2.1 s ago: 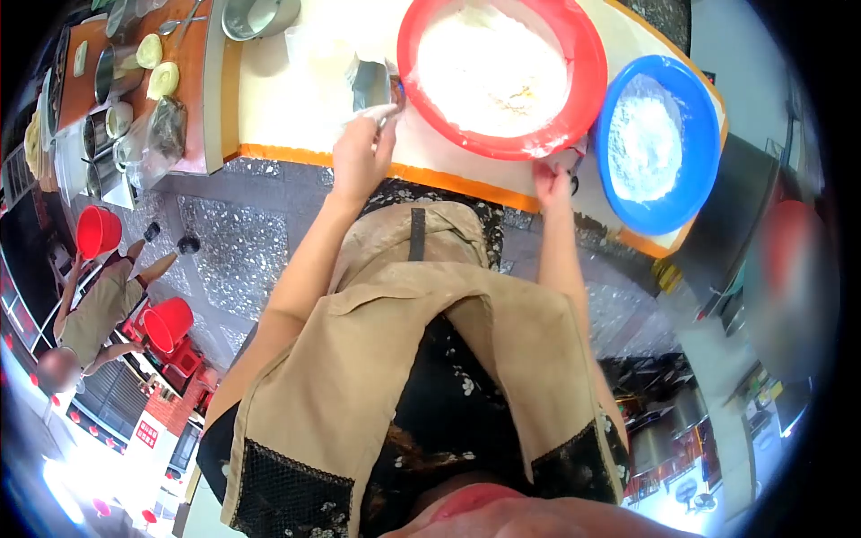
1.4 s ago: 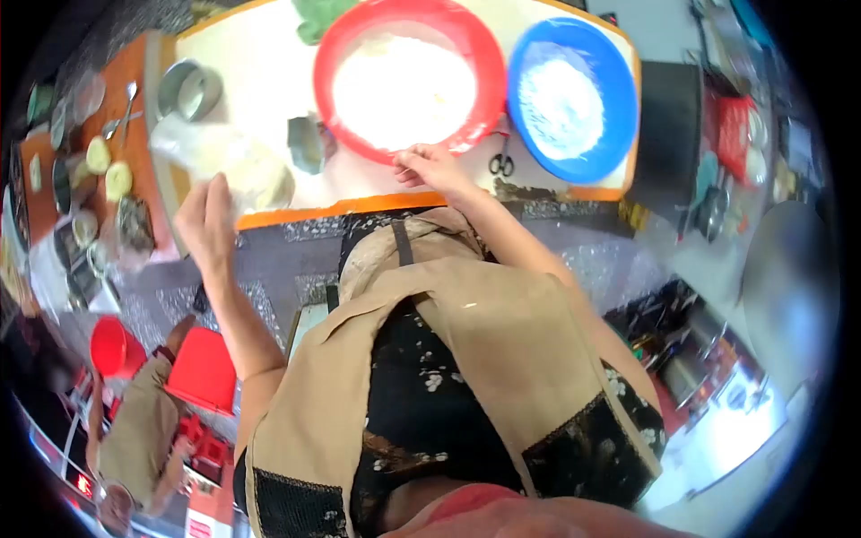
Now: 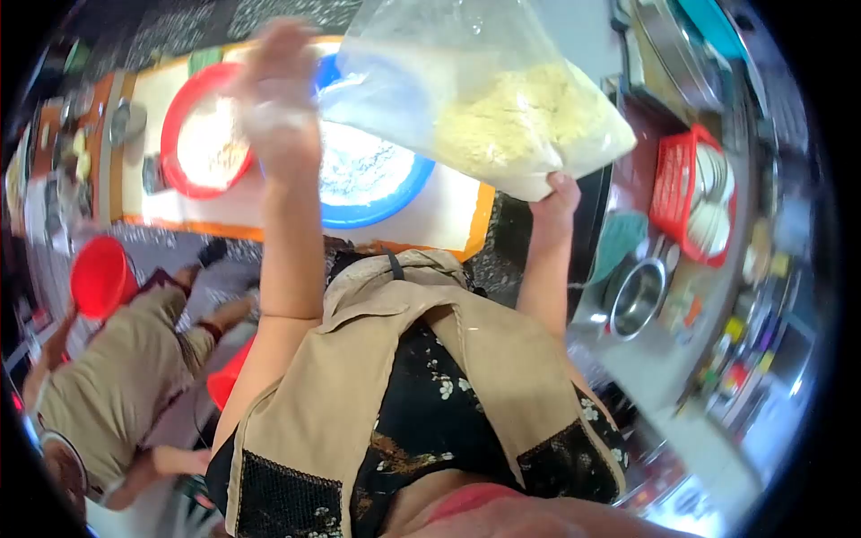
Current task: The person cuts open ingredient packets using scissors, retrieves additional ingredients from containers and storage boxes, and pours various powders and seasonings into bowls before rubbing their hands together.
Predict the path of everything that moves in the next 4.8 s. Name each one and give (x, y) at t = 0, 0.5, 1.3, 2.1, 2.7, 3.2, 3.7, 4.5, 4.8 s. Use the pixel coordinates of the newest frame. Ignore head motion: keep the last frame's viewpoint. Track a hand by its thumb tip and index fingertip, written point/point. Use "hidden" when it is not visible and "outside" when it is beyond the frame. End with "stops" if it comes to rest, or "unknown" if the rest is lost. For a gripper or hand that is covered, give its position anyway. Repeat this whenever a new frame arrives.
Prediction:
clear plastic bag of yellow powder: (498, 108) (533, 86) (491, 57) (466, 68) (478, 108) (487, 143) (476, 147) (480, 139) (483, 144)
left hand: (253, 67)/(289, 28) (374, 101)/(395, 77) (344, 92)/(358, 68) (319, 87)/(335, 69) unknown
right hand: (551, 174)/(546, 129) (589, 138)/(600, 87) (556, 103)/(557, 57) (537, 97)/(537, 61) unknown

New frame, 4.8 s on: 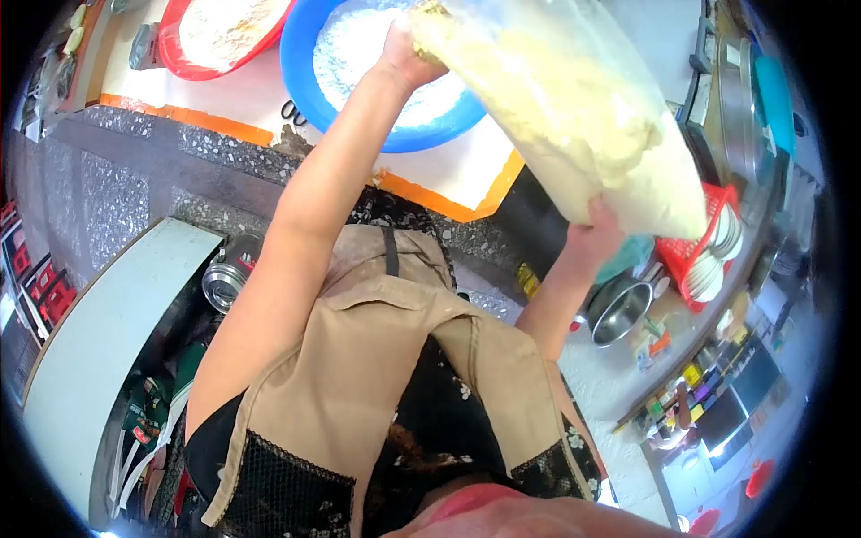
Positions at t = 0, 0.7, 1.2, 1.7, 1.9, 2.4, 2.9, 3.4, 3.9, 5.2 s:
clear plastic bag of yellow powder: (579, 114) (569, 112) (564, 109) (597, 129) (595, 134) (600, 146) (586, 153) (547, 152) (498, 136) (546, 174)
left hand: (426, 7)/(458, 3) (424, 10)/(454, 5) (418, 5)/(437, 3) (399, 5)/(388, 3) outside (392, 6)/(396, 8) (463, 33)/(469, 17) (384, 8)/(398, 1) (405, 1)/(424, 10) (422, 45)/(422, 8)
right hand: (595, 200)/(632, 174) (591, 201)/(618, 166) (597, 199)/(610, 160) (618, 228)/(627, 187) (615, 233)/(625, 193) (611, 243)/(622, 204) (587, 260)/(608, 222) (537, 269)/(573, 235) (501, 257)/(547, 224) (530, 275)/(550, 233)

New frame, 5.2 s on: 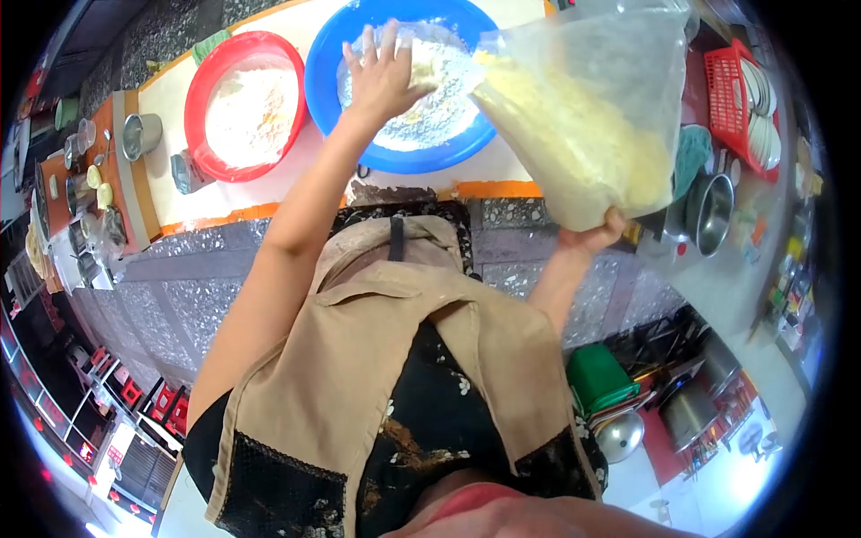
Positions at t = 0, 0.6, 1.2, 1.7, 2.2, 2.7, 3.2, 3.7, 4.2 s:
clear plastic bag of yellow powder: (585, 118) (544, 117) (542, 128) (532, 107) stops
printed white foil pouch: (188, 171) (188, 171) (188, 171) (188, 171) (182, 172) (186, 172) (187, 208) (232, 180) (254, 188)
left hand: (429, 65)/(409, 36) (473, 60)/(461, 33) (566, 96)/(551, 98) (446, 89)/(433, 100) (167, 182)/(166, 185) (163, 194)/(163, 194) (163, 227)/(180, 197) (175, 188)/(199, 163) (202, 179)/(226, 168)
right hand: (615, 211)/(614, 168) (571, 173)/(555, 139) (554, 113)/(541, 112) (565, 86)/(576, 74) (254, 159)/(254, 154) (182, 186)/(183, 183) (154, 213)/(160, 209) (178, 177)/(171, 185) (220, 202)/(219, 194)

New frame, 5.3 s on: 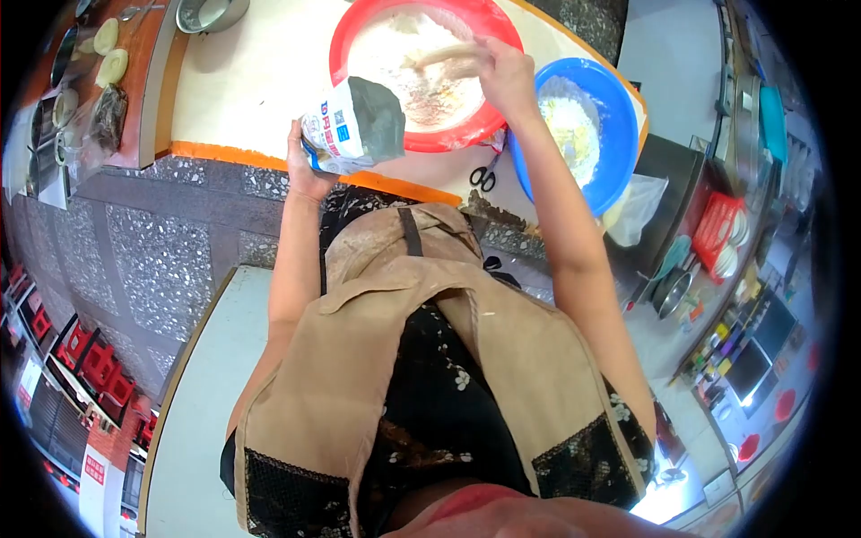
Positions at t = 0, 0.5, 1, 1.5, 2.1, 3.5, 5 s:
printed white foil pouch: (352, 126) (407, 138) (525, 208) (577, 214) (560, 209) (440, 212) (588, 350)
black-handled scissors: (486, 174) (486, 174) (486, 174) (486, 174) (486, 174) (486, 174) (488, 192)
small red packet: (495, 140) (495, 140) (495, 140) (495, 140) (495, 140) (489, 147) (572, 334)
left hand: (295, 122)/(331, 108) (347, 118)/(384, 115) (473, 147)/(494, 165) (522, 162)/(535, 178) (495, 165)/(517, 173) (421, 171)/(440, 192) (491, 207)/(476, 197)
right hand: (480, 54)/(473, 38) (520, 89)/(523, 72) (476, 200)/(477, 184) (573, 212)/(566, 199) (656, 181)/(659, 177) (468, 110)/(483, 107) (569, 341)/(570, 336)

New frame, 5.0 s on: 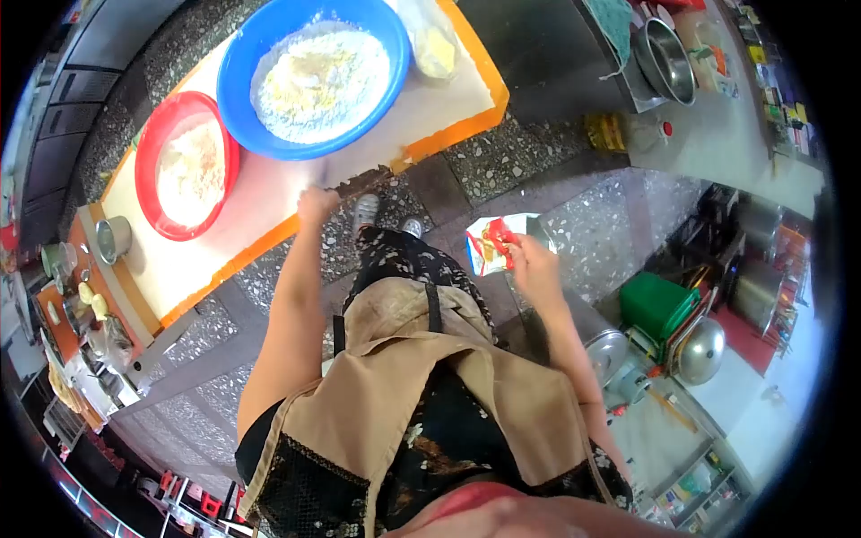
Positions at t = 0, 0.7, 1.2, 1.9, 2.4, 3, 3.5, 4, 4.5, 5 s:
clear plastic bag of yellow powder: (433, 48) (498, 67) (692, 218) (760, 229) (783, 168) (761, 89) (762, 79) (755, 58) (746, 44) (728, 19)
printed white foil pouch: (500, 246) (621, 244) (697, 300) (753, 283) (778, 191) (768, 105) (746, 39) outside hidden outside
black-handled scissors: (319, 182) (573, 182) (695, 203) (767, 218) (785, 157) (766, 87) (771, 82) (763, 60) (753, 46) hidden
small red packet: (499, 235) (660, 248) (722, 305) (767, 280) (789, 195) (778, 105) hidden hidden hidden (729, 23)
left hand: (333, 190)/(320, 194) (508, 44)/(504, 44) (706, 207)/(705, 203) (768, 226)/(766, 223) (789, 165)/(789, 164) (768, 87)/(767, 88) (768, 77)/(770, 83) (761, 56)/(763, 61) (752, 43)/(752, 45) unknown
right hand: (515, 247)/(513, 239) (647, 257)/(645, 255) (711, 306)/(711, 306) (760, 285)/(760, 283) (787, 197)/(787, 195) (778, 106)/(776, 104) unknown

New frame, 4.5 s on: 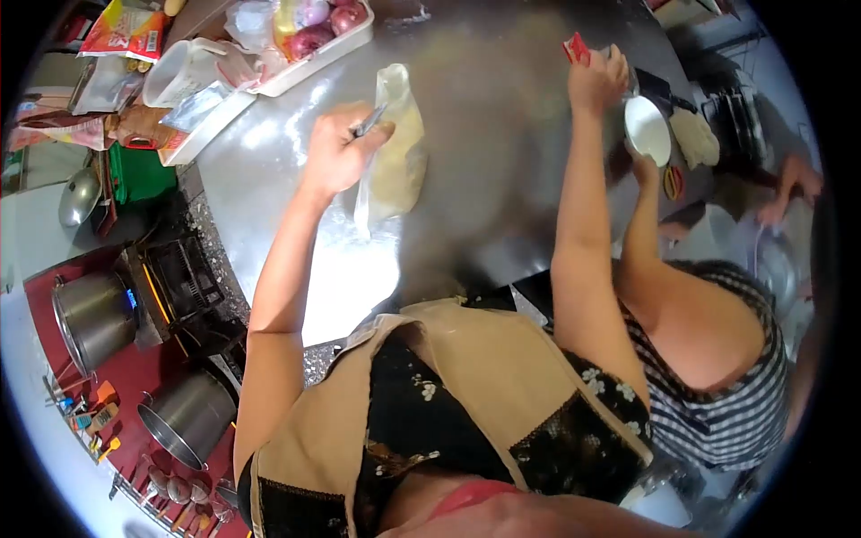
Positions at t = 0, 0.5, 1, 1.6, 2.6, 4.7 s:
clear plastic bag of yellow powder: (393, 151) (409, 15) outside stops
black-handled scissors: (367, 124) outside (280, 59) (210, 213) (259, 182) (175, 309)
small red packet: (576, 50) (454, 102) (400, 56) (218, 4) hidden (103, 144)
left hand: (387, 131)/(374, 131) outside outside (253, 208)/(260, 207) (301, 198)/(308, 197) (144, 321)/(139, 298)
right hand: (581, 57)/(589, 56) (466, 106)/(467, 101) (407, 58)/(407, 58) outside outside (136, 286)/(133, 297)

